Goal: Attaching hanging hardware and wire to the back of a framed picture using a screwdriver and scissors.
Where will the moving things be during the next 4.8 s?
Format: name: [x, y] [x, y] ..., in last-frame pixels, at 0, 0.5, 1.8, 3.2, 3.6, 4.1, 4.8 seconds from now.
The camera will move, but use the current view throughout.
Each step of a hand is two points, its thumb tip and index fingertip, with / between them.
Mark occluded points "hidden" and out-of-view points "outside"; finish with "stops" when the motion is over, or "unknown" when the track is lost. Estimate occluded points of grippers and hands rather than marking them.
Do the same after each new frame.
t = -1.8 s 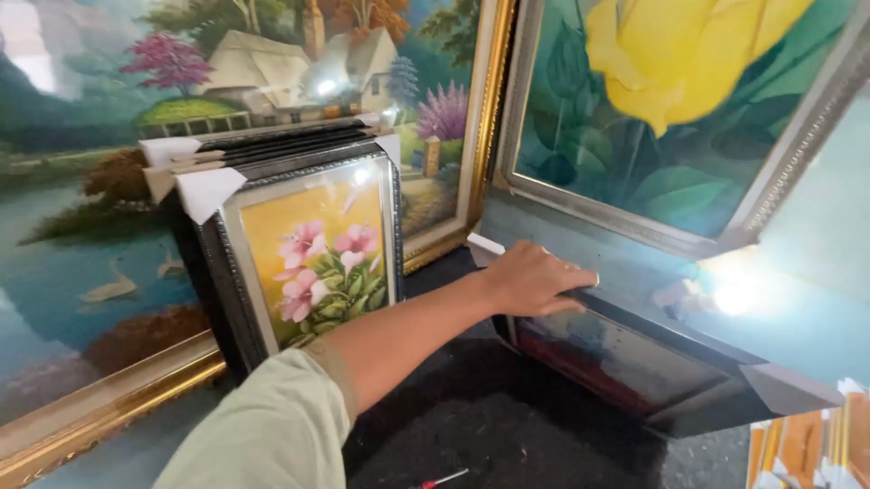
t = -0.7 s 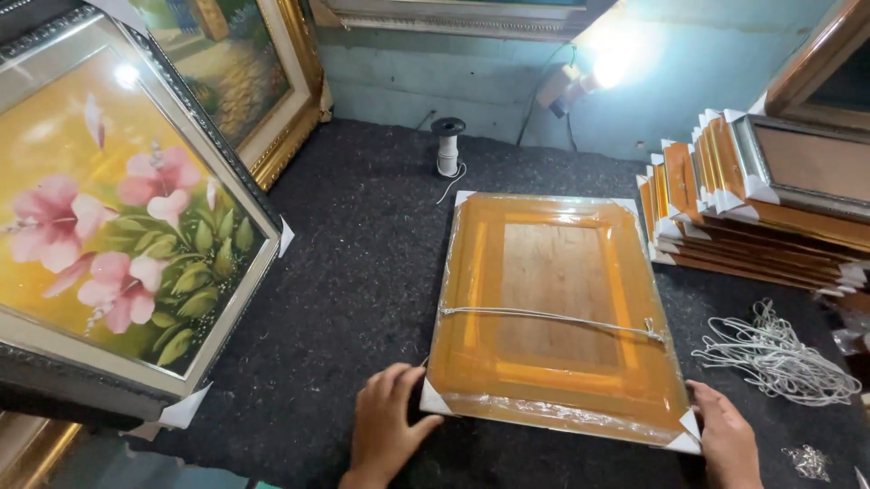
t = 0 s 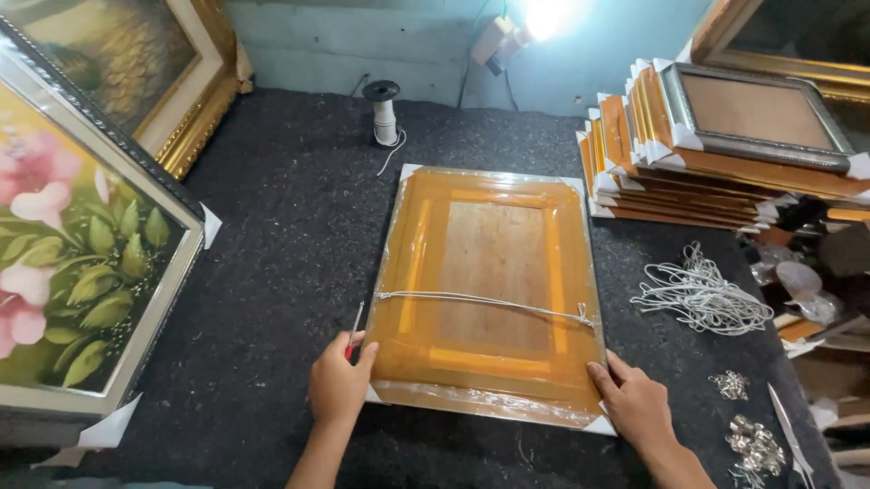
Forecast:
screwdriver with clear and red handle: [349, 352] [363, 342] [567, 351] stops
left hand: [371, 347]/[365, 342] [376, 351]/[366, 355] [577, 340]/[581, 331] [577, 338]/[583, 327] [582, 332]/[580, 329] [579, 343]/[585, 328] [590, 331]/[579, 328]
right hand: [594, 367]/[597, 352] [600, 367]/[605, 386] [592, 348]/[587, 344] [601, 348]/[588, 343] [593, 349]/[586, 342] stops

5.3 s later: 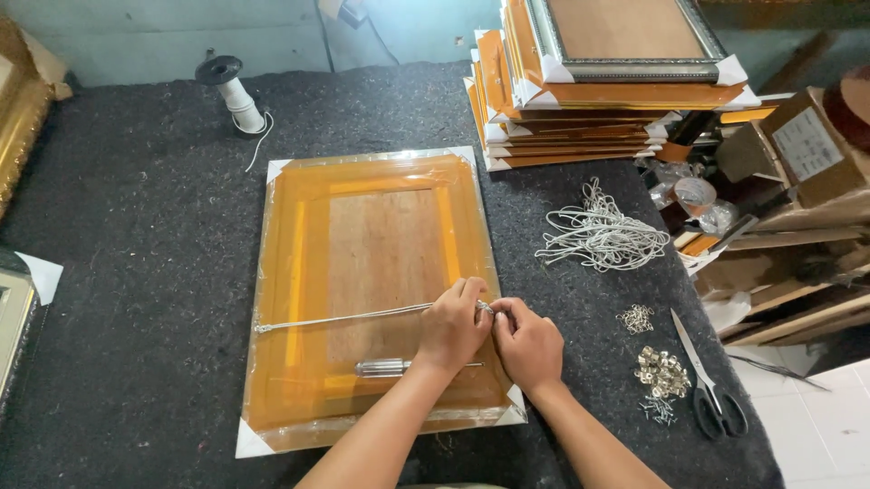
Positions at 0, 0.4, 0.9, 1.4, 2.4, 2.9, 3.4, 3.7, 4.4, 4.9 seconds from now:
left hand: [484, 310]/[481, 294] [480, 306]/[486, 298] [483, 316]/[482, 301] [472, 330]/[477, 311] [471, 321]/[474, 310] [468, 317]/[469, 308] [480, 320]/[479, 317] [481, 304]/[486, 299] [489, 315]/[500, 298] [489, 308]/[496, 293]
right hand: [498, 316]/[491, 309] [498, 317]/[493, 311] [496, 317]/[490, 304] [491, 321]/[486, 309] [528, 296]/[526, 293] [495, 322]/[494, 307] [506, 306]/[507, 291] [507, 305]/[509, 294] [499, 308]/[505, 300] [499, 308]/[501, 301]

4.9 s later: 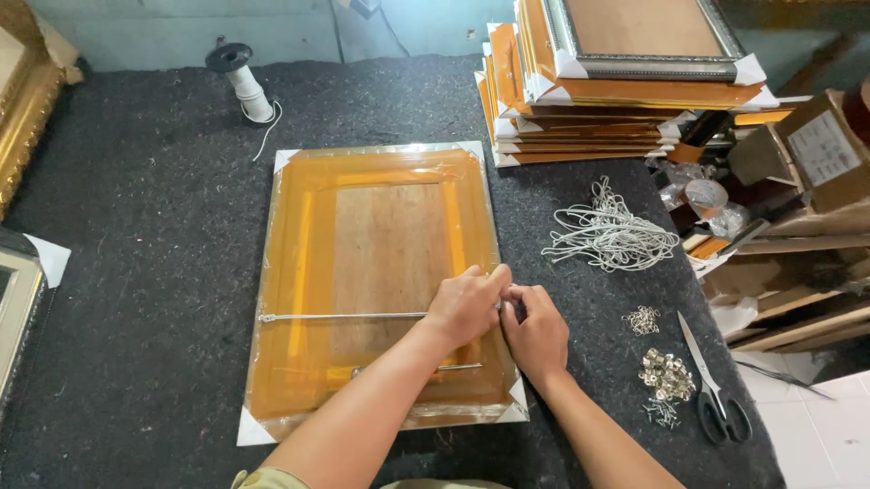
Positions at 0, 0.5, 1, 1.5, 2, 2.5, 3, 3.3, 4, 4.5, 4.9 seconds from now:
left hand: [494, 306]/[502, 291] [499, 292]/[509, 283] [481, 302]/[494, 284] [488, 311]/[496, 291] [483, 309]/[501, 286] [494, 309]/[501, 293] [483, 313]/[494, 289] [488, 312]/[495, 289] [486, 313]/[488, 281] [482, 296]/[478, 277] [484, 305]/[486, 273]
right hand: [504, 306]/[506, 299] [503, 305]/[508, 300] [502, 305]/[503, 299] [503, 305]/[506, 303] [501, 304]/[505, 300] [503, 303]/[508, 298] [499, 306]/[504, 302] [500, 306]/[503, 301] [496, 306]/[501, 303] [497, 308]/[497, 299] [521, 295]/[523, 292]

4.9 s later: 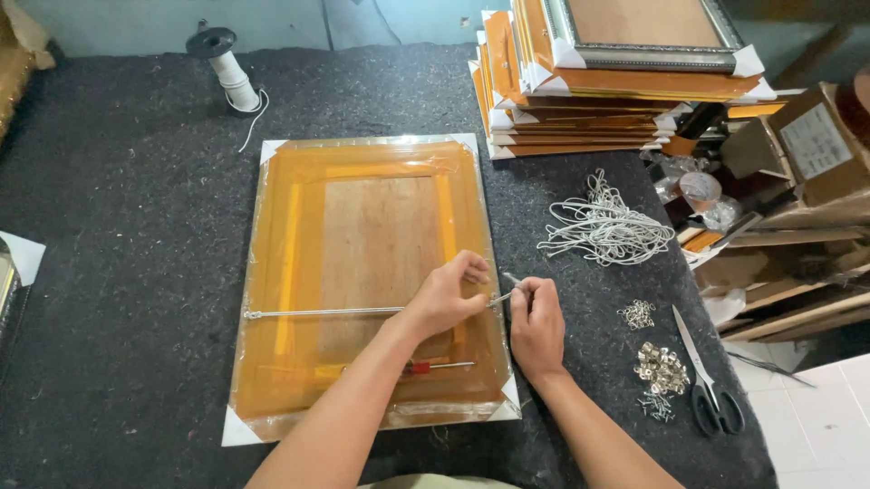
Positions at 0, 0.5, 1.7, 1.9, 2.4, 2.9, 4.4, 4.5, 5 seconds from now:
white hanging cord: [374, 310] [373, 324] [380, 321] [380, 321] [360, 320] [358, 327] [253, 313] [238, 307] [190, 233]
left hand: [480, 301]/[483, 269] [484, 325]/[484, 311] [315, 424]/[307, 405] [289, 417]/[288, 401] [213, 368]/[211, 348] [232, 351]/[217, 318] [218, 347]/[214, 319] [216, 346]/[209, 317] [157, 307]/[185, 279]
right hand: [518, 291]/[520, 288] [517, 292]/[527, 281] [547, 289]/[538, 286] [547, 277]/[540, 280] [370, 333]/[370, 332] [255, 340]/[247, 312] [216, 285]/[234, 283] [203, 270]/[227, 270] [67, 185]/[84, 180]

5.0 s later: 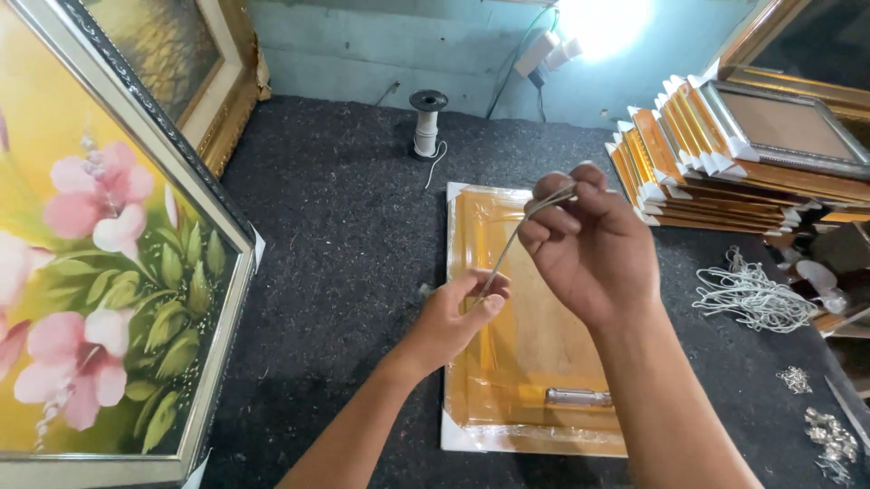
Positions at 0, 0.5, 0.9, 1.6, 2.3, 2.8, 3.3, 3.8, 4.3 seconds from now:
white hanging cord: [508, 244] [521, 235] [570, 214] [562, 271] [694, 346] [728, 341] [799, 338] [795, 281] [793, 288]
left hand: [497, 299]/[504, 281] [490, 279]/[500, 282] [506, 278]/[515, 285] [514, 251]/[526, 262] [786, 328]/[790, 337] [753, 316]/[746, 319] [783, 312]/[786, 321] [756, 262]/[740, 248] [590, 387]/[582, 370]
right hand: [580, 191]/[597, 189] [608, 179]/[635, 165] [679, 189]/[706, 185] [722, 300]/[723, 285] [776, 405]/[693, 348] [826, 371]/[804, 399] outside outside outside

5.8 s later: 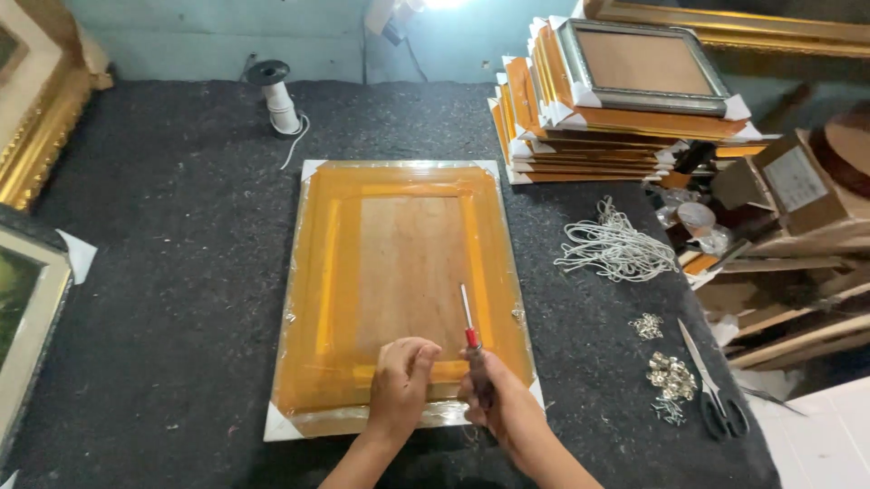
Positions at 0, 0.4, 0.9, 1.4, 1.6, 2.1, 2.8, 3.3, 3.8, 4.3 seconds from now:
screwdriver with clear and red handle: [474, 353] [571, 340] [588, 342] [582, 339] [582, 337] [580, 325] [562, 288] [555, 290] [563, 294] [563, 293]
left hand: [429, 347]/[439, 354] [518, 325]/[522, 310] [509, 325]/[515, 318] [511, 325]/[520, 311] [512, 324]/[519, 310] [511, 335]/[513, 315] [512, 334]/[516, 320] stops
right hand: [488, 352]/[461, 356] [585, 346]/[566, 337] [601, 347]/[592, 342] [597, 344]/[589, 338] [593, 340]/[592, 335] [596, 334]/[593, 310] [572, 260]/[585, 276] [578, 290]/[576, 294] [572, 265]/[596, 282] [588, 296]/[585, 291]

